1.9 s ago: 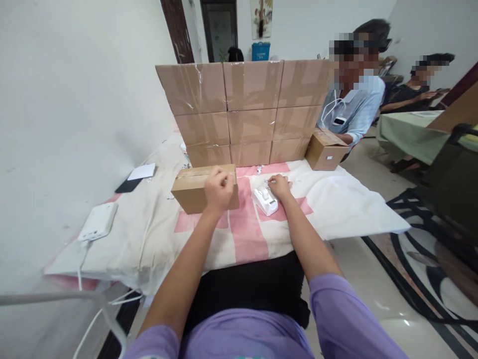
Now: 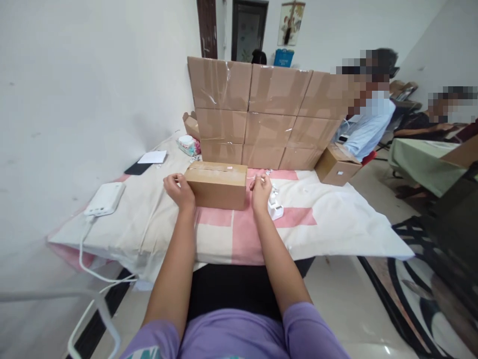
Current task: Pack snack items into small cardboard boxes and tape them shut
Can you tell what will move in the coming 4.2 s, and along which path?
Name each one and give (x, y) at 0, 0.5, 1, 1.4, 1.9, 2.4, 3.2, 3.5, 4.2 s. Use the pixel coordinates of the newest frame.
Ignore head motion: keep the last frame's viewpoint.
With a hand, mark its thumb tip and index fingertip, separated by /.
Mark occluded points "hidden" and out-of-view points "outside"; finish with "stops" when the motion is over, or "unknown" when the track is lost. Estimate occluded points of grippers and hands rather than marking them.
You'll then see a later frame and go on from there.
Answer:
right hand: (258, 172)/(257, 180) (250, 177)/(248, 182) (253, 177)/(255, 178) (253, 178)/(256, 179) (251, 186)/(254, 190) (247, 192)/(250, 190) (247, 192)/(250, 191) (246, 193)/(248, 184) (245, 189)/(244, 188)

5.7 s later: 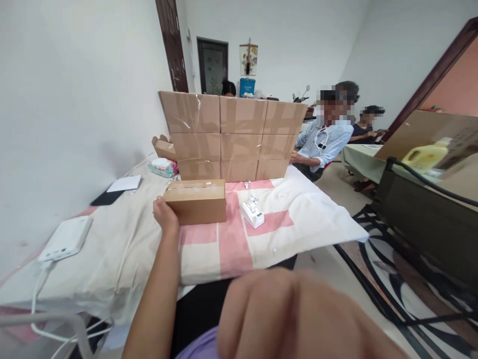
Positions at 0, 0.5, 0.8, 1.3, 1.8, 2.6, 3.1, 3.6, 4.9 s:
taped small cardboard box: (196, 201) (196, 201) (196, 203) (196, 205) (214, 183) (301, 172) (278, 164) stops

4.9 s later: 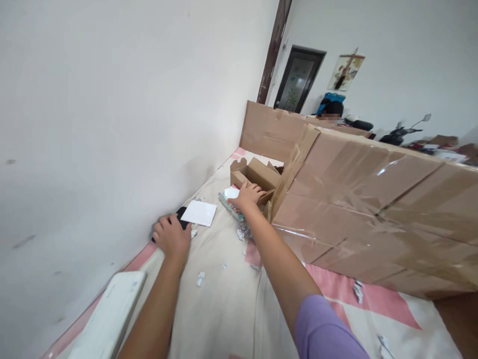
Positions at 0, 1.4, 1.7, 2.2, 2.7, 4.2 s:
left hand: (187, 223)/(176, 218) (206, 231)/(215, 221) (206, 232)/(216, 222) (208, 231)/(216, 223) (212, 230)/(214, 225) (189, 220)/(184, 215)
right hand: (227, 200)/(248, 182) (230, 189)/(248, 179) (229, 190)/(245, 180) (227, 189)/(241, 182) (231, 188)/(247, 180) (228, 201)/(243, 183)

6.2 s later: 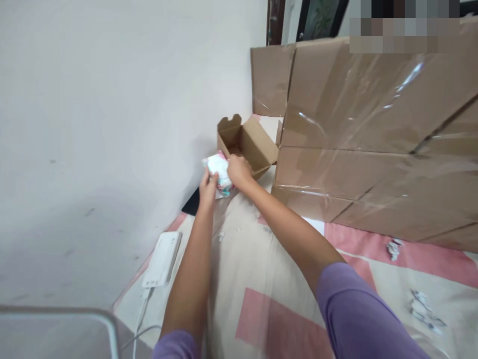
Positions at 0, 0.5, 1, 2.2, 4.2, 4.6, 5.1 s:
small cardboard box with tabbed flaps: (248, 148) (225, 217) (378, 289) (404, 300) (400, 290) (421, 300) (418, 285)
pink and teal soft packet: (219, 173) (219, 277) hidden outside hidden (405, 298) (393, 285)
left hand: (222, 171)/(215, 164) (242, 330)/(210, 308) unknown
right hand: (230, 160)/(231, 163) (231, 259)/(230, 255) (377, 357)/(347, 292) (395, 346)/(388, 351) (454, 347)/outside (467, 346)/(460, 353) (464, 343)/(448, 334)

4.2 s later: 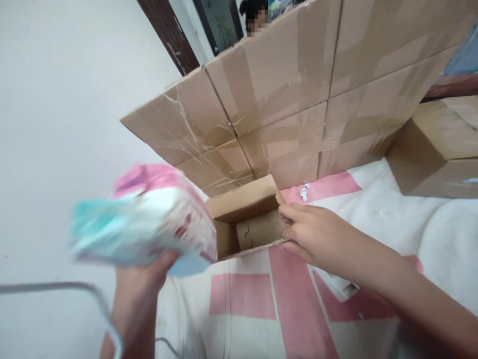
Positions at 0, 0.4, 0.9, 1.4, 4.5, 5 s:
small cardboard box with tabbed flaps: (245, 221) (243, 221) (250, 213) (255, 212) (256, 221) (257, 220)
pink and teal soft packet: hidden (261, 224) (269, 219) (257, 213) hidden hidden
right hand: (286, 238)/(297, 247) (288, 233)/(292, 240) (289, 232)/(288, 232) (288, 222)/(280, 182) outside unknown

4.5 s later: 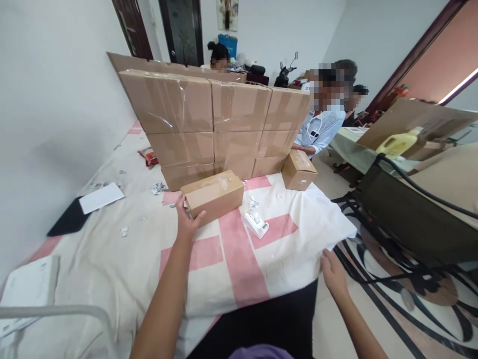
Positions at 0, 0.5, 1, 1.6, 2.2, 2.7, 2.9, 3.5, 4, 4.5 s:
crumpled white paper scrap: (252, 201) (252, 201) (252, 201) (252, 201) (254, 204) (262, 200) (267, 198) (273, 199) (289, 195) (282, 197)
left hand: (205, 211)/(184, 195) (205, 211)/(185, 194) (205, 212)/(185, 194) (201, 217)/(177, 196) (203, 213)/(179, 194) (262, 205)/(260, 198) (271, 198)/(267, 195) (273, 201)/(272, 206) (265, 198)/(264, 202) (261, 196)/(263, 191)

